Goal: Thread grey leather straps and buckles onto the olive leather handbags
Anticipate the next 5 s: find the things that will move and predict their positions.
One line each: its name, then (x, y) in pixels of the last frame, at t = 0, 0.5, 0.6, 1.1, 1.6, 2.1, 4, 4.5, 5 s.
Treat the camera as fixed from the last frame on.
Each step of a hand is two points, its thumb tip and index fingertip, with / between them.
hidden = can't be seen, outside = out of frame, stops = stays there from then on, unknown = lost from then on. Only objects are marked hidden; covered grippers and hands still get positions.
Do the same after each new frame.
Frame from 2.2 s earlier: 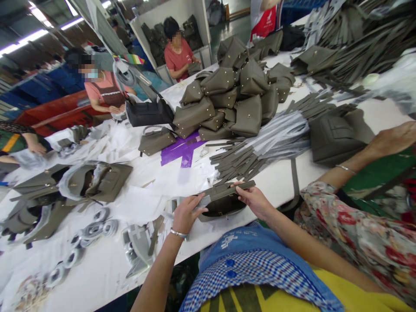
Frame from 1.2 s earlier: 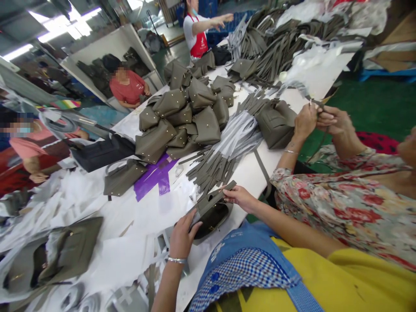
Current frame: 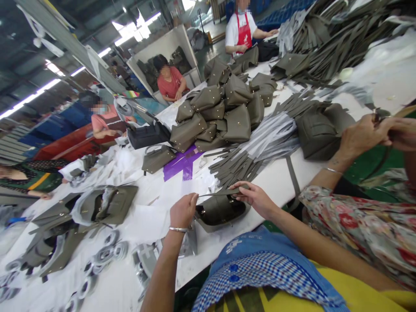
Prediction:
olive leather handbag: (221, 211) (225, 212) (227, 212) (225, 215) (225, 219) (228, 220) hidden hidden (227, 214)
grey leather strap with plastic wrap: (194, 201) (190, 217) (190, 217) (184, 225) (185, 225) (188, 222) hidden hidden (190, 227)
left hand: (197, 198)/(198, 198) (224, 193)/(225, 194) (225, 194)/(225, 195) (226, 197)/(226, 206) (229, 203)/(227, 212) (231, 206)/(229, 210) unknown
right hand: (242, 187)/(237, 186) (228, 190)/(224, 185) (234, 189)/(229, 183) (240, 200)/(229, 199) (239, 207)/(233, 202) (237, 211)/(232, 204) unknown

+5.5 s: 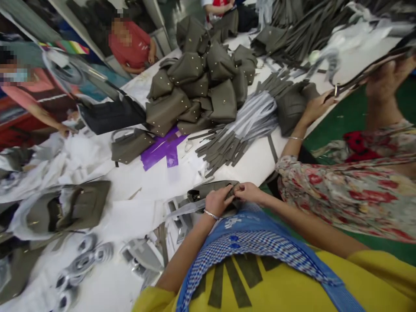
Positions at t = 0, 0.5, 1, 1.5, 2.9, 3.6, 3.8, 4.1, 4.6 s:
olive leather handbag: (212, 191) (215, 194) (221, 193) (221, 196) (216, 200) (212, 198) stops
grey leather strap with plastic wrap: (188, 208) (188, 209) (193, 212) (193, 217) (191, 232) stops
small white tool: hidden hidden hidden hidden (201, 175) (248, 198) (244, 200) (243, 203) (241, 199)
left hand: (234, 197)/(232, 186) (232, 199)/(228, 193) (234, 200)/(227, 194) (232, 203)/(229, 197) (228, 211)/(227, 205) (229, 206)/(227, 200) stops
right hand: (237, 195)/(237, 196) (256, 196)/(256, 194) (237, 197)/(238, 197) (235, 200)/(234, 200) (204, 183)/(201, 181) (240, 203)/(239, 204) (238, 207)/(236, 209) (237, 209)/(235, 211) (233, 207)/(232, 210)

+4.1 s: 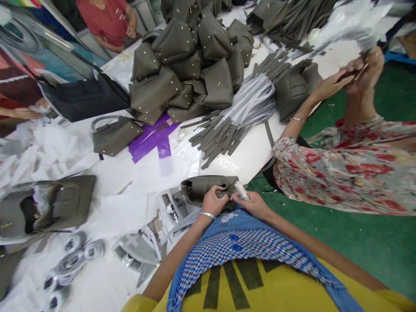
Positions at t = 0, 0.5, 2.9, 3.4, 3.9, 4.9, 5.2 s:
olive leather handbag: (208, 190) (207, 189) (144, 258) (144, 258) (195, 193) (179, 211) (182, 211)
grey leather strap with plastic wrap: (185, 224) (184, 223) (159, 227) (199, 172) (221, 160) (243, 156) (243, 153)
left hand: (227, 195)/(224, 190) (227, 196)/(225, 191) (164, 232)/(166, 222) (129, 201)/(120, 188) (173, 204)/(170, 197) (166, 201)/(162, 190) (167, 200)/(168, 188)

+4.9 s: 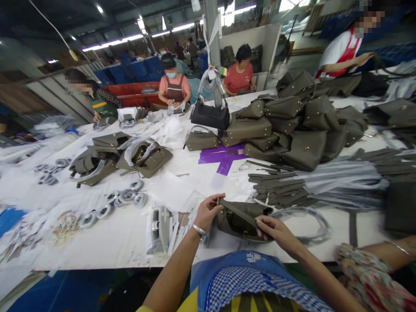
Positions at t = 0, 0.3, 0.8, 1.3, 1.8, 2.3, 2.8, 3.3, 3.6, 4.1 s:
olive leather handbag: (242, 221) (243, 222) (241, 220) (239, 220) (240, 220) (249, 226) (254, 229) (255, 228) (252, 228) (250, 227)
grey leather strap with plastic wrap: (322, 224) (322, 222) (319, 227) (322, 227) (322, 226) (316, 221) (270, 217) (268, 206) (270, 205) (270, 203)
left hand: (224, 206)/(223, 196) (226, 206)/(227, 198) (218, 200)/(225, 194) (217, 199)/(222, 193) (220, 201)/(221, 195) (244, 211)/(246, 206) (257, 218)/(257, 210) (252, 212)/(252, 204) (256, 215)/(256, 205) (252, 209)/(255, 204)
right hand: (257, 221)/(258, 230) (259, 218)/(261, 228) (252, 217)/(252, 226) (249, 217)/(248, 223) (252, 217)/(250, 222) (237, 207)/(239, 192) (295, 177)/(277, 173) (258, 206)/(255, 201) (273, 200)/(269, 201) (271, 199)/(268, 200)

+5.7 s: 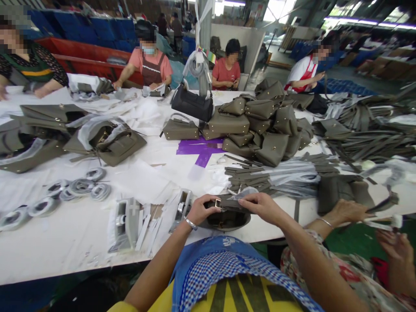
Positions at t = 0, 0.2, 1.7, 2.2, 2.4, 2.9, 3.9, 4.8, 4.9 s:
olive leather handbag: (225, 216) (224, 217) (224, 205) (218, 214) (217, 214) (218, 215) (220, 213) stops
grey leather strap with plastic wrap: (249, 192) (247, 193) (245, 193) (237, 190) (237, 188) (235, 188) (234, 186) (250, 186) (245, 186)
right hand: (241, 202)/(247, 213) (233, 203)/(238, 213) (226, 204)/(225, 199) (221, 205)/(219, 204) (218, 202)/(215, 201) (218, 202)/(220, 203) (217, 208)/(215, 199) (225, 199)/(217, 191) (233, 204)/(229, 197)

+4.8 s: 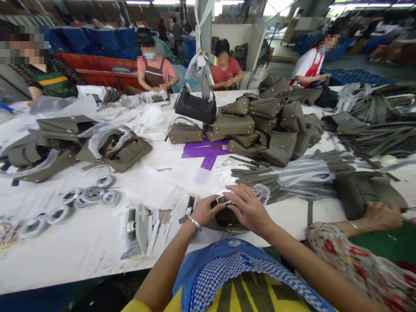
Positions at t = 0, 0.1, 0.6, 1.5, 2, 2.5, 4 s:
olive leather handbag: (228, 218) (230, 216) (238, 218) (235, 221) (243, 215) (236, 219) (242, 198)
grey leather strap with plastic wrap: (260, 191) (254, 190) (257, 190) (259, 191) (256, 189) (244, 198) (222, 180)
left hand: (225, 206)/(225, 199) (225, 205)/(225, 201) (228, 215)/(228, 211) (234, 208)/(231, 208) (222, 209)/(224, 207) (203, 212)/(206, 209) (248, 218)/(243, 205)
right hand: (234, 205)/(226, 197) (243, 210)/(238, 203) (262, 186)/(257, 189) (244, 206)/(235, 208) (214, 228)/(214, 211) (259, 205)/(251, 198) (242, 224)/(242, 221)

